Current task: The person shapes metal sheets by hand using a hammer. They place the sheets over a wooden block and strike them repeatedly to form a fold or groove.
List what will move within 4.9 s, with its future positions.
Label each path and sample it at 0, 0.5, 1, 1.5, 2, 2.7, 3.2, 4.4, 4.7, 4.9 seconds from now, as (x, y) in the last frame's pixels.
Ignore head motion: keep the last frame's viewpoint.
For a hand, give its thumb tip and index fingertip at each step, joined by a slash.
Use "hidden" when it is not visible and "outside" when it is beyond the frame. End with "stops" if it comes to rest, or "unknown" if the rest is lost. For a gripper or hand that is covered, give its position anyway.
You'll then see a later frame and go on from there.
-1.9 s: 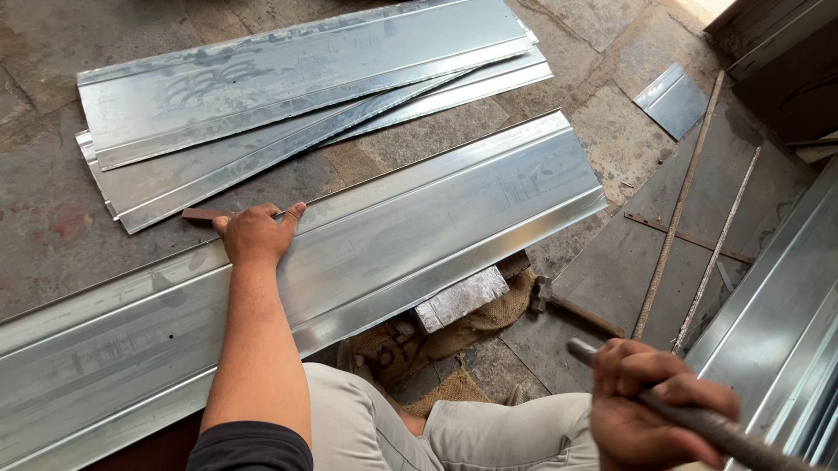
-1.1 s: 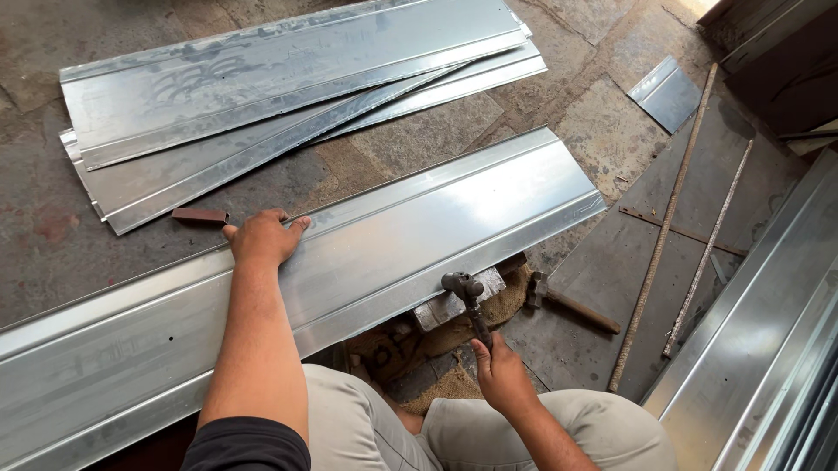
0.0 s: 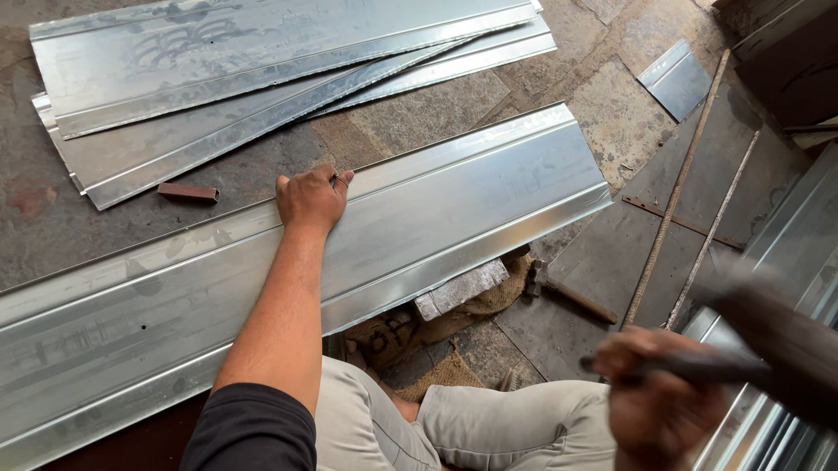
metal-handled hammer: (746, 366) (521, 289) (497, 296) (480, 300) (613, 394) (474, 306) (656, 401) (700, 399) (525, 291) (746, 422)
long galvanized metal sheet: (304, 270) (295, 262) (289, 277) (281, 276) (283, 275) (272, 279) (266, 278) (259, 275) (247, 282) (242, 286)
left hand: (351, 174)/(333, 191) (342, 172)/(324, 185) (333, 179)/(315, 193) (329, 182)/(304, 196) (329, 185)/(303, 197) (333, 190)/(302, 191) (320, 188)/(294, 197) (326, 189)/(306, 191) (311, 192)/(288, 197) (301, 194)/(280, 203)
right hand: (658, 378)/(631, 358) (522, 330)/(522, 336) (500, 325)/(502, 339) (506, 328)/(500, 333) (581, 401)/(557, 357) (497, 332)/(499, 333) (604, 387)/(586, 351) (613, 374)/(595, 349) (526, 334)/(524, 337) (669, 408)/(643, 371)

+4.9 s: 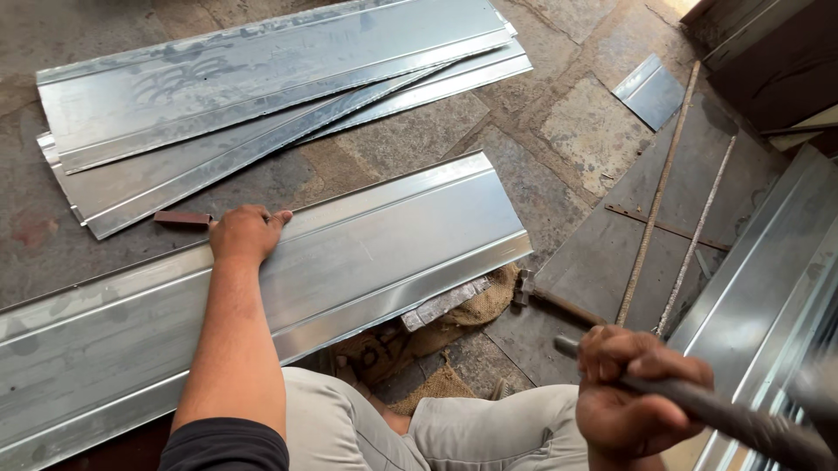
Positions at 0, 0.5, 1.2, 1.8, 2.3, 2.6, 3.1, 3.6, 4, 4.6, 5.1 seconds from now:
metal-handled hammer: (714, 411) (711, 330) (713, 422) (733, 395) (563, 285) (617, 381) (723, 419) (740, 388) (522, 275) (533, 282) (511, 292)
long galvanized metal sheet: (236, 304) (229, 308) (220, 311) (216, 311) (208, 322) (210, 311) (212, 313) (211, 309) (211, 307) (210, 313) (213, 319)
left hand: (290, 212)/(270, 221) (309, 218)/(290, 214) (291, 209)/(282, 214) (286, 210)/(276, 217) (311, 226)/(273, 214) (303, 225)/(273, 210) (300, 228)/(269, 215) (288, 230)/(258, 217) (282, 233)/(249, 221) (285, 237)/(253, 224) (285, 237)/(255, 224)
right hand: (640, 401)/(618, 367) (622, 370)/(608, 352) (673, 421)/(639, 370) (701, 416)/(654, 375) (557, 337)/(544, 344) (567, 379)/(551, 349) (681, 419)/(645, 373) (664, 389)/(641, 356) (523, 320)/(524, 331) (541, 328)/(533, 335) (522, 323)/(521, 343)

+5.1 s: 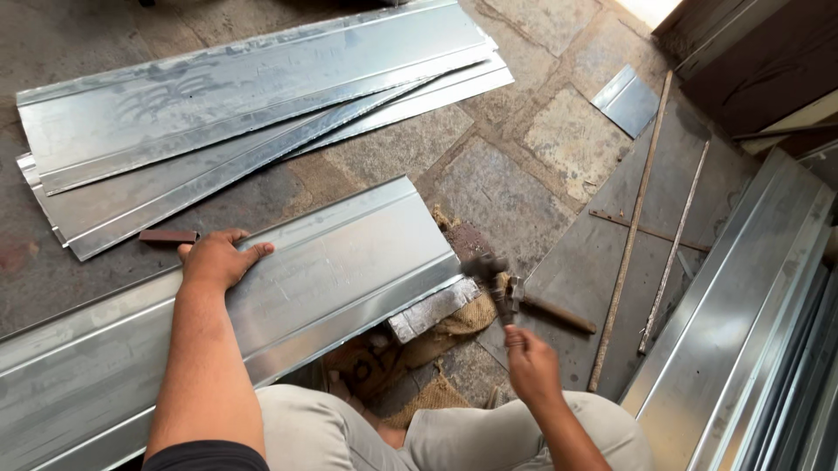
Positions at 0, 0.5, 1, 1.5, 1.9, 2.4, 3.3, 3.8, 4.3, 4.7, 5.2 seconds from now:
metal-handled hammer: (499, 294) (493, 287) (487, 294) (554, 301) (693, 283) (635, 251) (468, 301) (583, 334) (689, 379) (650, 272) (544, 270)
long galvanized metal sheet: (203, 331) (198, 325) (197, 330) (203, 327) (201, 326) (200, 325) (202, 318) (201, 320) (209, 314) stops
left hand: (274, 246)/(243, 235) (273, 233)/(244, 237) (272, 228)/(249, 240) (277, 224)/(255, 238) (276, 222)/(254, 235) (283, 221)/(260, 233) (288, 214)/(268, 232) (297, 212)/(277, 229) stops
right hand: (510, 325)/(510, 344) (507, 314)/(506, 323) (503, 320)/(506, 331) (543, 331)/(531, 328) (607, 335)/(585, 322) (585, 321)/(568, 319) (496, 334)/(496, 340) (542, 351)/(537, 341) (583, 356)/(571, 342) (575, 331)/(566, 329) (524, 329)/(518, 338)

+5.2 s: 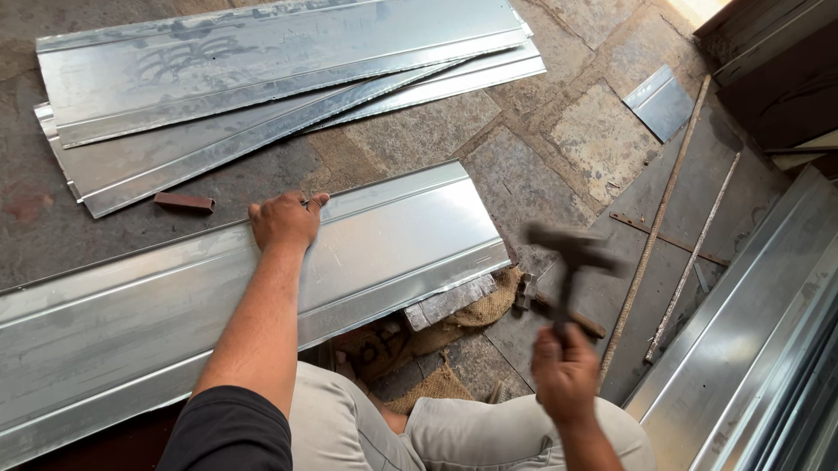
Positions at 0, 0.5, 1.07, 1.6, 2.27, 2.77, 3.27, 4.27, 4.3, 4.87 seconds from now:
metal-handled hammer: (568, 277) (493, 303) (487, 301) (481, 304) (492, 290) (483, 306) (490, 307) (709, 371) (669, 369) (648, 369)
long galvanized metal sheet: (230, 292) (232, 290) (238, 282) (242, 284) (236, 284) (241, 286) (246, 286) (254, 282) stops
left hand: (328, 196)/(305, 212) (331, 196)/(308, 212) (344, 191)/(321, 210) (331, 198)/(303, 206) (307, 203)/(269, 210) (319, 201)/(285, 213) (324, 200)/(292, 219) (337, 194)/(305, 217) stops
right hand: (543, 334)/(535, 343) (502, 315)/(505, 301) (480, 321)/(490, 305) (498, 317)/(503, 303) (491, 313)/(501, 293) (492, 325)/(495, 308) (493, 323)/(493, 308) (646, 373)/(672, 334) (593, 356)/(614, 323) (599, 370)/(614, 337)

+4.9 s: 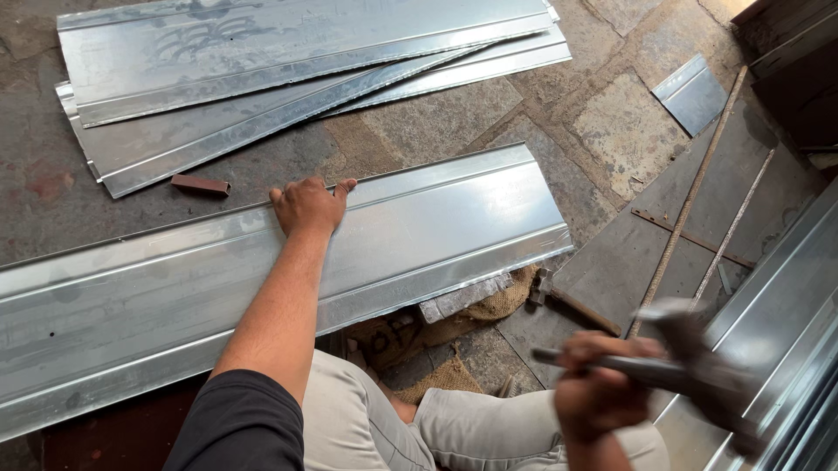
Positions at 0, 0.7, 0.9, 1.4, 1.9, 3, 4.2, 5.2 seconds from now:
metal-handled hammer: (665, 374) (478, 312) (563, 282) (519, 293) (483, 303) (486, 307) (468, 317) (533, 276)
long galvanized metal sheet: (268, 267) (271, 264) (271, 265) (274, 266) (276, 266) (278, 271) (281, 274) (290, 264)
left hand: (356, 183)/(321, 205) (361, 182)/(327, 200) (360, 181)/(328, 199) (368, 180)/(335, 200) (372, 179)/(339, 197) (382, 175)/(349, 189) (361, 187)/(327, 185) (338, 180)/(309, 202)
right hand: (613, 373)/(631, 340) (481, 336)/(483, 319) (561, 327)/(572, 294) (514, 326)/(522, 303) (491, 335)/(496, 311) (487, 339)/(491, 318) (472, 343)/(480, 321) (531, 327)/(539, 295)

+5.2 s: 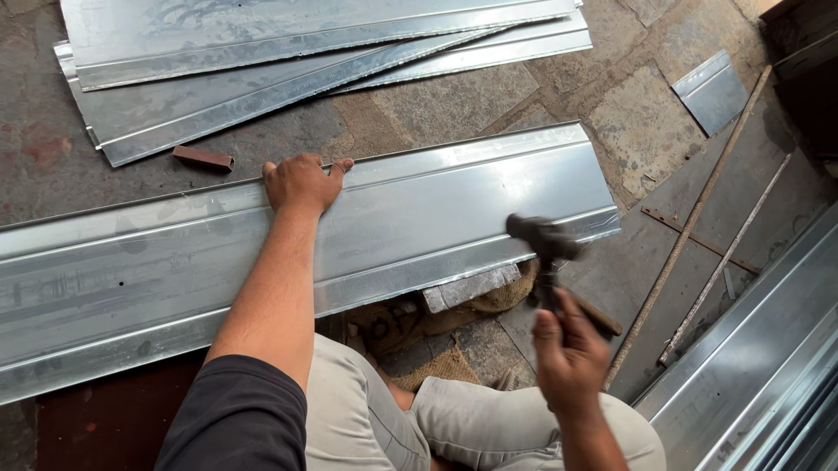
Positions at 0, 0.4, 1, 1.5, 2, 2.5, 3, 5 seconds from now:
metal-handled hammer: (546, 268) (518, 303) (500, 298) (526, 300) (650, 367) (720, 384) (728, 325) (476, 298)
long galvanized metal sheet: (301, 243) (305, 243) (306, 243) (311, 244) (309, 242) (309, 244) (311, 243) (318, 239)
left hand: (354, 163)/(323, 183) (359, 163)/(327, 183) (361, 164)/(329, 182) (366, 163)/(334, 183) (368, 160)/(337, 183) (371, 158)/(340, 181) (375, 160)/(344, 182) (388, 153)/(358, 173)
right hand: (541, 317)/(550, 288) (510, 334)/(518, 310) (511, 327)/(521, 310) (511, 328)/(524, 305) (591, 376)/(610, 340) (661, 391)/(647, 353) (643, 352)/(643, 323) (512, 336)/(508, 320)

